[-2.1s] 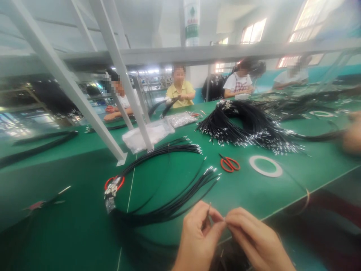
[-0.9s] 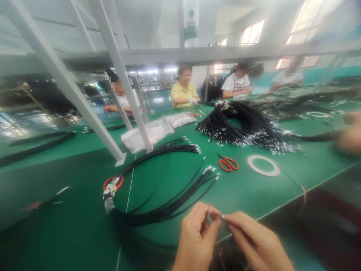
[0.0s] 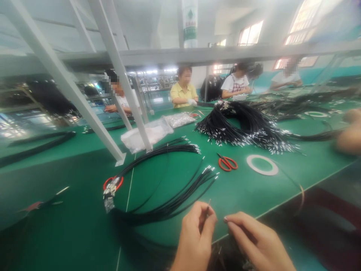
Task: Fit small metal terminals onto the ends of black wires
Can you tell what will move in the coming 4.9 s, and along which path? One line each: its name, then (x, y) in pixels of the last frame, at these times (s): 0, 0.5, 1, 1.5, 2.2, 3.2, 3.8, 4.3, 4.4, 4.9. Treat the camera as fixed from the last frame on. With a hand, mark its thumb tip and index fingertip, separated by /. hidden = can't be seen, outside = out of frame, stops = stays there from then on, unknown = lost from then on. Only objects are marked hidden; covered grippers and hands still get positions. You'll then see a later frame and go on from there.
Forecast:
black wire with metal tip: (206, 212) (211, 208) (213, 208) (214, 208) (216, 210) (219, 206) (215, 208) (206, 202) (208, 202) (212, 206)
thin white tape strip: (227, 221) (239, 245) (236, 242) (237, 243) (238, 244) (228, 252) (229, 248) (229, 245) stops
left hand: (215, 213)/(216, 220) (213, 209)/(214, 211) (214, 210)/(218, 214) (213, 211)/(220, 216) (212, 215)/(219, 215) (215, 218)/(219, 206) (213, 211)/(217, 205) (207, 206)/(212, 210) (207, 205)/(212, 208) (213, 210)/(218, 212)
right hand: (227, 226)/(222, 227) (218, 211)/(215, 217) (216, 209)/(211, 213) (218, 208)/(213, 213) (219, 209)/(216, 215) (217, 205)/(221, 220) (215, 206)/(216, 220) (215, 209)/(217, 223) (216, 208)/(219, 223) (216, 208)/(214, 217)

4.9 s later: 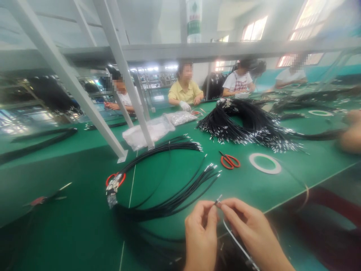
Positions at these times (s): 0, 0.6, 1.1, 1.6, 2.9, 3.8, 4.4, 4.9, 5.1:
black wire with metal tip: (215, 203) (217, 204) (218, 204) (221, 204) (215, 205) (212, 216) (214, 220) (214, 210) (213, 209)
thin white tape strip: (234, 239) (234, 240) (234, 239) (234, 242) (226, 243) (234, 243) (235, 244) (232, 239) (226, 232)
left hand: (216, 206)/(221, 209) (217, 208)/(223, 210) (217, 209)/(223, 209) (218, 213)/(221, 204) (216, 207)/(217, 203) (215, 210)/(211, 200) (217, 214)/(207, 198) (214, 210)/(214, 214) (215, 209)/(215, 215)
right hand: (220, 205)/(217, 213) (221, 205)/(217, 211) (220, 203)/(217, 209) (220, 202)/(225, 215) (214, 205)/(213, 213) (218, 210)/(214, 216) (220, 211)/(215, 216) (217, 210)/(212, 218) (216, 210)/(212, 220)

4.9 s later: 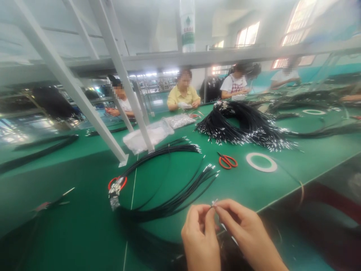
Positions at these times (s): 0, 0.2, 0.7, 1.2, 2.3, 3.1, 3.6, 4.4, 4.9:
black wire with metal tip: (212, 207) (211, 207) (208, 206) (209, 206) (211, 213) (188, 252) (142, 243) hidden hidden
black wire with metal tip: hidden hidden hidden hidden hidden hidden hidden (171, 204) (190, 215)
thin white tape strip: (229, 233) (223, 227) (221, 226) (224, 236) (219, 253) (240, 244) (236, 236) (230, 225) (214, 232)
left hand: (212, 207)/(212, 212) (212, 206)/(213, 212) (209, 206)/(213, 216) (206, 204)/(210, 222) (212, 208)/(216, 227) (232, 231)/(239, 237) (179, 231)/(186, 228) (162, 212)/(166, 209) (166, 228)/(172, 230)
right hand: (214, 207)/(210, 215) (213, 206)/(210, 216) (211, 206)/(210, 218) (210, 207)/(208, 216) (211, 213)/(216, 218) (234, 202)/(234, 208) unknown

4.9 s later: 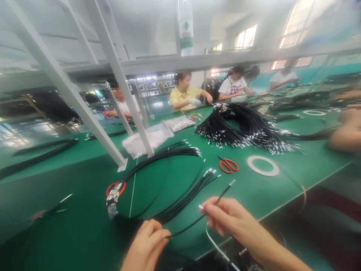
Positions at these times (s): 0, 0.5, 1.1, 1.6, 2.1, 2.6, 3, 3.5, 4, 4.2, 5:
black wire with metal tip: (191, 225) (214, 214) (211, 209) (212, 208) (215, 199) (198, 199) (197, 203) (199, 207) (203, 213) (210, 215) (206, 219)
thin white tape strip: (215, 245) (228, 256) hidden hidden hidden (234, 239) (236, 240) (241, 243) (228, 243) (232, 248) (224, 220)
left hand: (166, 238)/(172, 240) (205, 190)/(215, 194) (201, 195)/(209, 194) (205, 197)/(217, 199) (214, 197)/(225, 207) (202, 197)/(204, 207) (202, 203)/(203, 212) (213, 207)/(209, 205) (216, 212)/(219, 217) (223, 214)/(223, 219) (220, 216)/(221, 227)
right hand: (202, 203)/(204, 218) (202, 223)/(208, 239) (202, 220)/(213, 237) (204, 217)/(214, 234) (205, 218)/(208, 236) (218, 207)/(216, 216) (217, 207)/(216, 215) (217, 209)/(216, 218) (227, 216)/(237, 237) (229, 214)/(235, 233) (226, 219)/(221, 227)

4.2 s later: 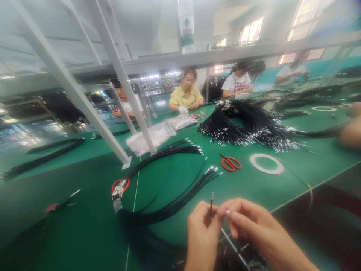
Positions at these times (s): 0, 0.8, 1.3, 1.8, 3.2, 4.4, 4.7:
black wire with metal tip: (210, 211) (206, 214) (216, 205) (221, 205) (227, 208) (217, 206) (218, 205)
thin white tape strip: (231, 242) (223, 216) (229, 206) (225, 206) hidden hidden hidden
left hand: (223, 210)/(223, 215) (220, 211)/(220, 223) (218, 206)/(224, 212) (223, 207)/(231, 213) (225, 216)/(229, 208) (223, 203)/(222, 203) (216, 204)/(221, 205)
right hand: (228, 210)/(234, 228) (225, 215)/(220, 222) (229, 207)/(227, 216) (226, 206)/(225, 216) (227, 204)/(228, 212) (222, 202)/(220, 209) (221, 203)/(220, 213)

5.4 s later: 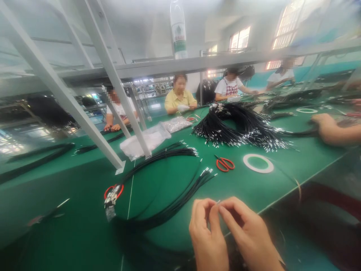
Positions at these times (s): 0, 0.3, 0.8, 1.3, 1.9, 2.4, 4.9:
black wire with metal tip: (214, 206) (210, 217) (213, 207) (212, 206) (210, 209) (210, 214) (165, 264)
thin white tape strip: hidden hidden hidden (216, 229) (226, 229) (228, 242) hidden
left hand: (212, 204)/(219, 209) (214, 208)/(208, 200) (212, 206)/(215, 212) (212, 205)/(216, 218) (210, 205)/(214, 220) (213, 209)/(216, 225) (206, 232)/(206, 224)
right hand: (218, 206)/(216, 214) (219, 205)/(218, 213) (217, 206)/(216, 214) (215, 205)/(214, 214) (212, 208)/(211, 214) (210, 209)/(215, 222) unknown

